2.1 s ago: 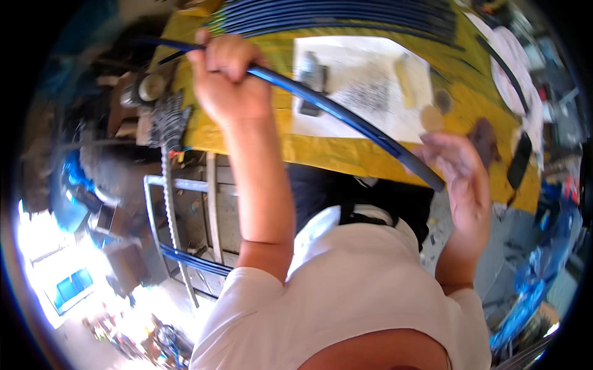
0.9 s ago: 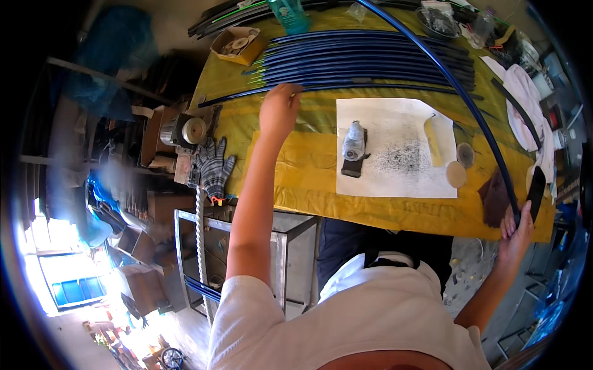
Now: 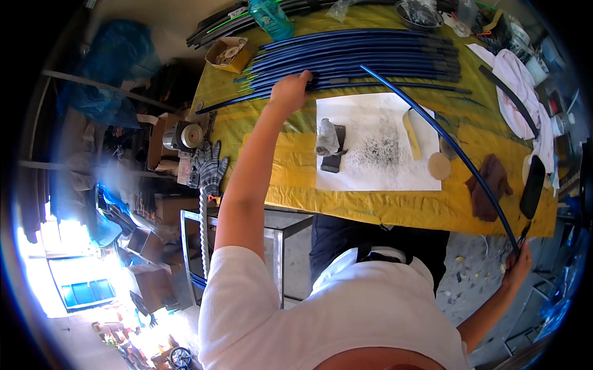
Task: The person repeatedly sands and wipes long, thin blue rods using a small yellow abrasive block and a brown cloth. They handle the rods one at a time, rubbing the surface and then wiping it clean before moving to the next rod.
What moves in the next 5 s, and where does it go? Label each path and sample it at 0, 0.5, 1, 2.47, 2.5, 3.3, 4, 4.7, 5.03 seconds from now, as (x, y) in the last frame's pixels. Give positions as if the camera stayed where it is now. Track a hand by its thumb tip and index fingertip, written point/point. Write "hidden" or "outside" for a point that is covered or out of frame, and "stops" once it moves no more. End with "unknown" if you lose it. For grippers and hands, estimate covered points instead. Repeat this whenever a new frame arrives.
long blue rod: (452, 143) (450, 148) (434, 139) (369, 151) (372, 153) (410, 126) (361, 169) (360, 168) (344, 163)
blue rod section with gray end: (264, 94) (267, 90) (254, 86) (206, 25) (223, 26) (258, 56) (231, 100) (274, 80) (251, 100)
left hand: (304, 93)/(308, 81) (307, 88)/(307, 79) (286, 84)/(283, 76) (177, 60)/(168, 7) (212, 39)/outside (275, 114)/(256, 88) (218, 94)/(223, 103) (276, 92)/(294, 98) (236, 117)/(258, 121)
right hand: (529, 240)/(518, 248) (528, 237)/(517, 245) (529, 231)/(518, 241) (474, 232)/(459, 228) (469, 229)/(452, 222) (495, 216)/(506, 215) (485, 254)/(492, 242) (431, 251)/(440, 247) (465, 246)/(476, 235)

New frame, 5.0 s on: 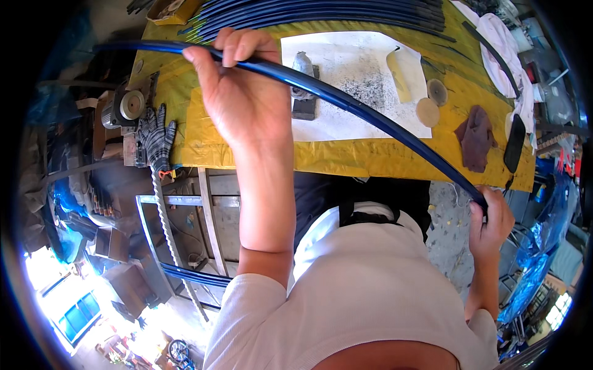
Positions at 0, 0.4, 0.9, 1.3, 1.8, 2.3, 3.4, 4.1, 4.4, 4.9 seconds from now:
long blue rod: (343, 100) (338, 101) (338, 107) (339, 131) (382, 155) (403, 135) (386, 141) (374, 132) (366, 143) (403, 151)
blue rod section with gray end: (199, 51) (185, 58) (195, 71) (189, 95) (265, 89) (308, 69) (289, 73) (226, 81) stops
brown cloth: (475, 138) (475, 138) (475, 138) (475, 138) (475, 138) (513, 171) (438, 205) (494, 119) (466, 103) (466, 103)
left hand: (183, 54)/(215, 51) (170, 61)/(185, 51) (150, 62)/(159, 54) (125, 80)/(138, 97) (185, 51)/(214, 60) (224, 20)/(262, 29) (185, 9)/(224, 43) (145, 53)/(166, 73) (146, 56)/(166, 76) (150, 59)/(173, 68)
right hand: (471, 199)/(483, 188) (487, 202)/(498, 189) (501, 209)/(508, 203) (516, 224)/(526, 216) (478, 166)/(489, 142) (521, 182)/(521, 150) (461, 209)/(461, 172) (534, 151)/(544, 130) (527, 195)/(520, 171) (500, 230)/(504, 201)

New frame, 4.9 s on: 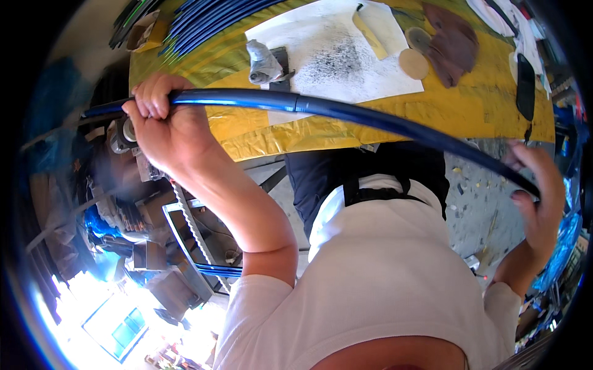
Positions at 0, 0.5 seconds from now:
long blue rod: (334, 109) (303, 102)
blue rod section with gray end: (185, 97) (169, 97)
left hand: (120, 99)/(135, 102) (128, 103)/(146, 93)
right hand: (514, 189)/(515, 151) (502, 183)/(506, 180)

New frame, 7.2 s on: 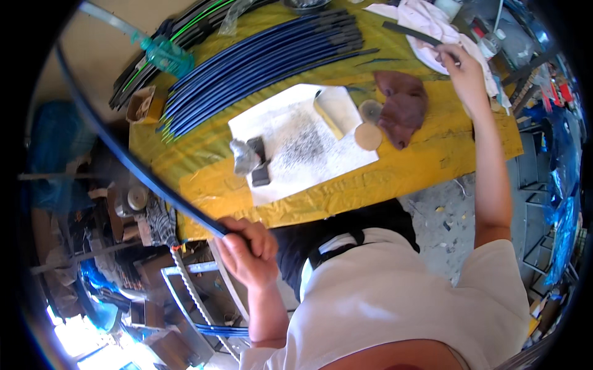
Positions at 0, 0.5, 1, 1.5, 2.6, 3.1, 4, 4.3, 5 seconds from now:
long blue rod: (134, 166) (115, 206) (125, 219) (104, 189) (89, 183) (92, 210) (180, 331) (216, 332) (227, 328)
thin blue rod with green tip: (269, 81) (269, 81) (265, 88) (289, 112) (292, 140) (305, 142) (212, 319) (241, 327) (240, 327)
left hand: (225, 239)/(238, 224) (195, 240)/(205, 225) (187, 239)/(194, 222) (122, 179)/(134, 177) (102, 170)/(114, 162) (165, 180)/(144, 139) (245, 305)/(239, 304) (271, 318)/(268, 322) (252, 304)/(248, 303)
right hand: (443, 54)/(438, 48) (403, 61)/(401, 51) (370, 64)/(361, 56) (463, 114)/(472, 129) (475, 145)/(484, 164) (435, 156)/(418, 165) (244, 285)/(240, 284) (257, 215)/(256, 221) (316, 152)/(317, 146)

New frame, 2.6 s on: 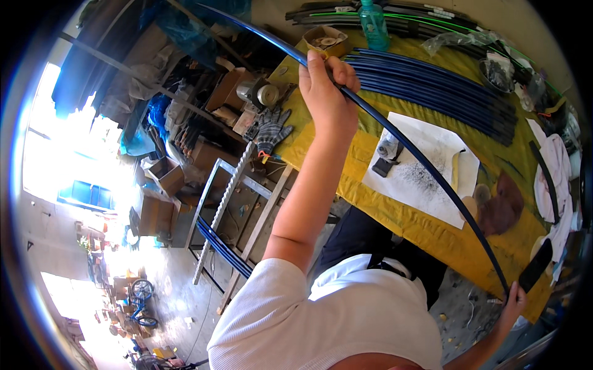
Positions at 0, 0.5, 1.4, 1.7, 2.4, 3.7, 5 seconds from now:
long blue rod: (283, 46) (355, 68) (199, 209) (215, 236) (227, 241) hidden hidden
thin blue rod with green tip: (426, 165) (450, 173) (232, 225) (236, 251) (237, 250) hidden hidden
glossy blue rod section with gray end: hidden hidden hidden hidden hidden (356, 59) (445, 48)
thin dark blue rod: hidden hidden hidden hidden hidden (463, 153) (510, 173)
left hand: (313, 51)/(325, 57) (419, 115)/(413, 80) (270, 240)/(265, 235) (265, 268)/(258, 268) (265, 245)/(262, 241) (336, 179)/(333, 156) (319, 100)/(309, 103)
right hand: (518, 282)/(512, 300) (498, 257)/(484, 254) (314, 223)/(308, 220) (370, 188)/(362, 191) (438, 187)/(441, 184) (490, 197)/(493, 194) (521, 279)/(512, 277)

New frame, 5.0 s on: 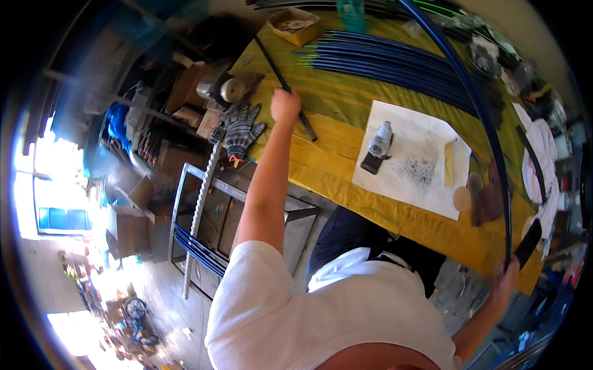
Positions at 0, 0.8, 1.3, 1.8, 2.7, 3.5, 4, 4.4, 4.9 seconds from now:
glossy blue rod section with gray end: (431, 30) (315, 72) (226, 67) (307, 134) (330, 136) (326, 123) (345, 127) (350, 131) (362, 128)
thin dark blue rod: (498, 157) (433, 178) (472, 159) (433, 108) stops
yellow abrasive pad with black face: (449, 164) (449, 164) (449, 164) (449, 164) (449, 164) (449, 164) (449, 164) (449, 164) (462, 172)
left hand: (291, 89)/(279, 94) (293, 51)/(309, 47) (200, 63)/(207, 63) (280, 118)/(292, 117) (305, 119)/(313, 121) (294, 104)/(298, 107) (298, 100)/(301, 101) (310, 101)/(317, 103) (331, 173)/(328, 167)
right hand: (516, 260)/(507, 258) (482, 229)/(478, 223) (535, 245)/(532, 241) (524, 151)/(525, 144) (413, 190)/(416, 178) (410, 162)/(412, 157) (482, 174)/(476, 168) (474, 177)/(479, 173) (458, 176)/(462, 169)

